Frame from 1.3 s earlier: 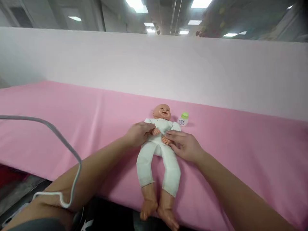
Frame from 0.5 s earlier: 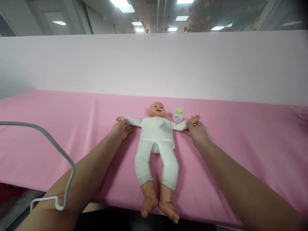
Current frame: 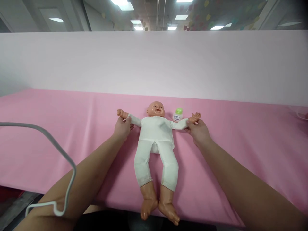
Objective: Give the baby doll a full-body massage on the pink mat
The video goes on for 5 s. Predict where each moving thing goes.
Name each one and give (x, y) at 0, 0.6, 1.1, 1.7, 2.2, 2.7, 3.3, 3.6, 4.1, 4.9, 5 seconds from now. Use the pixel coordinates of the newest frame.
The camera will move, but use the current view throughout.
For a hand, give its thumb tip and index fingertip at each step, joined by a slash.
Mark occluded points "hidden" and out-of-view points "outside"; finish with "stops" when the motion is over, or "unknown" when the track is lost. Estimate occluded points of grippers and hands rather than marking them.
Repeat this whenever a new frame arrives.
left hand: (131, 117)/(129, 116) (147, 131)/(152, 126) (137, 122)/(137, 117) (130, 117)/(129, 118) (146, 131)/(147, 123) (146, 130)/(150, 125) (134, 120)/(133, 120) (128, 116)/(128, 118) (140, 124)/(141, 120) (144, 129)/(147, 121) (140, 125)/(142, 119)
right hand: (186, 121)/(190, 116) (171, 137)/(162, 133) (184, 123)/(185, 118) (187, 122)/(193, 116) (172, 133)/(169, 126) (172, 134)/(165, 130) (184, 123)/(188, 118) (189, 122)/(192, 121) (176, 129)/(176, 121) (172, 133)/(168, 126) (176, 127)/(177, 120)

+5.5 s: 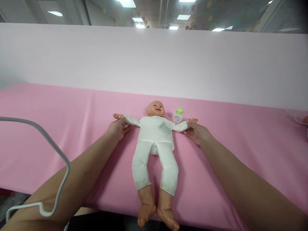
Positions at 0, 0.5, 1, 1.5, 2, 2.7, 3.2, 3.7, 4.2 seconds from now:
left hand: (126, 116)/(127, 117) (141, 127)/(143, 119) (144, 131)/(150, 124) (130, 118)/(129, 116) (127, 117)/(128, 117) (144, 131)/(148, 125) (129, 118)/(129, 119) (127, 116)/(127, 118) (143, 128)/(143, 122)
right hand: (187, 122)/(187, 122) (172, 132)/(170, 124) (171, 137)/(164, 132) (186, 122)/(190, 119) (187, 121)/(191, 119) (170, 138)/(162, 134) (187, 121)/(192, 118) unknown

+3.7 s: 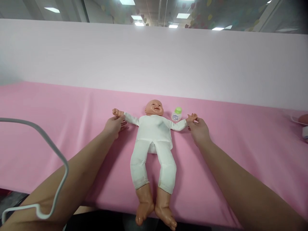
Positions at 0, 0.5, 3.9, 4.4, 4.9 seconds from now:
baby doll in white outfit: (154, 139) (154, 139) (159, 143) (156, 140) (157, 140)
left hand: (126, 115)/(125, 117) (142, 127)/(142, 121) (142, 209)/(149, 185) (128, 202)/(123, 175) (144, 185)/(143, 164)

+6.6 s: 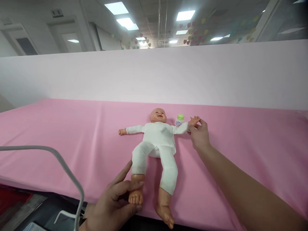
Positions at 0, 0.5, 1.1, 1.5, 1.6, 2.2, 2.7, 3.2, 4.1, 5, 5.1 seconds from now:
left hand: (140, 203)/(143, 184) (153, 168)/(153, 155) (144, 190)/(147, 173) (139, 218)/(145, 198) (144, 223)/(151, 203) (151, 168)/(153, 155) (154, 152)/(153, 141) (139, 200)/(140, 179) (153, 161)/(154, 148) (144, 202)/(145, 180) (144, 210)/(144, 186)
right hand: (186, 124)/(195, 117) (168, 137)/(160, 133) (172, 131)/(174, 123) (187, 126)/(193, 121) (187, 128)/(193, 122) (171, 134)/(169, 126) (171, 137)/(163, 132) (188, 127)/(192, 122) (170, 135)/(162, 132) (187, 126)/(193, 120) (189, 127)/(194, 123)

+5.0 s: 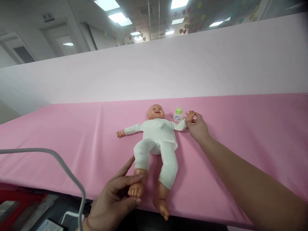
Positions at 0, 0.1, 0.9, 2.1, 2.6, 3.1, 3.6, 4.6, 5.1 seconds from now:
left hand: (142, 199)/(143, 177) (142, 206)/(143, 183) (153, 165)/(151, 150) (135, 198)/(136, 179) (146, 174)/(145, 160) (154, 159)/(152, 145) (147, 200)/(147, 180) (158, 161)/(158, 149) (151, 179)/(152, 163)
right hand: (186, 120)/(192, 113) (188, 121)/(194, 116) (168, 130)/(161, 126) unknown

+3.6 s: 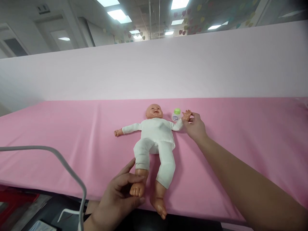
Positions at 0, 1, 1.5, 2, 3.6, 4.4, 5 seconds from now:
left hand: (145, 199)/(145, 179) (157, 160)/(157, 149) (149, 178)/(150, 162) (140, 205)/(150, 196) (124, 134)/(120, 129) (130, 124)/(127, 125) (153, 128)/(154, 130)
right hand: (183, 119)/(189, 115) (165, 133)/(160, 130) (169, 130)/(169, 117) (191, 123)/(200, 117) (163, 210)/(165, 178) (187, 191)/(190, 171) (168, 139)/(167, 126)

